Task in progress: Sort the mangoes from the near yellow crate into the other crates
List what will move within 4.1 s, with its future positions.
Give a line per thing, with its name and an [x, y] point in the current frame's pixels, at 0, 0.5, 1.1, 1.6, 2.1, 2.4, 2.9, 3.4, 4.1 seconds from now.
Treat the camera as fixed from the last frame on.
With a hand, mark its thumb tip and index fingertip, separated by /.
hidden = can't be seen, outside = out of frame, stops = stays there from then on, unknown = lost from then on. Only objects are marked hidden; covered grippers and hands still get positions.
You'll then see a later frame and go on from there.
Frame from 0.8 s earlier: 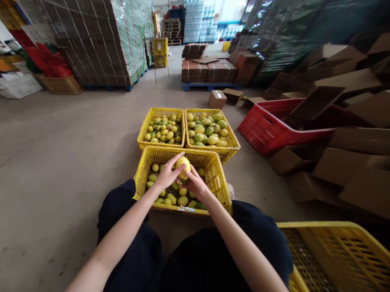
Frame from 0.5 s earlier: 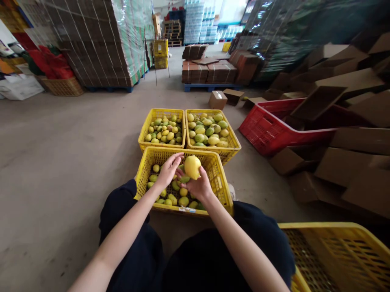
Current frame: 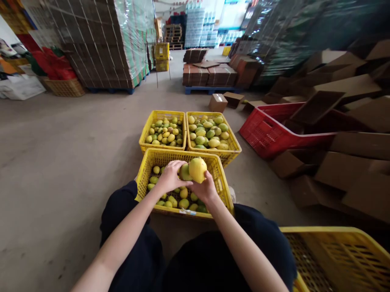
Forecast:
yellow mango: [197, 170] [202, 162] [201, 166] [197, 168] [201, 164] [201, 163] [201, 162] [202, 167] [212, 169]
green mango: [185, 172] [183, 163] [183, 163] [182, 165] [182, 162] [183, 162] [185, 159] [185, 162] [170, 212]
left hand: [192, 184]/[188, 164] [188, 171]/[183, 153] [186, 166]/[183, 155] [179, 156]/[189, 170] [189, 173]/[181, 155] [189, 173]/[183, 154] [181, 166]/[181, 154] [184, 166]/[187, 159] [179, 212]/[173, 212]
right hand: [203, 170]/[191, 167] [195, 170]/[207, 157] [201, 166]/[199, 161] [202, 160]/[192, 170] [193, 173]/[210, 161] [194, 172]/[208, 161] [208, 164]/[204, 160] [202, 166]/[196, 165] [208, 163]/[206, 164]

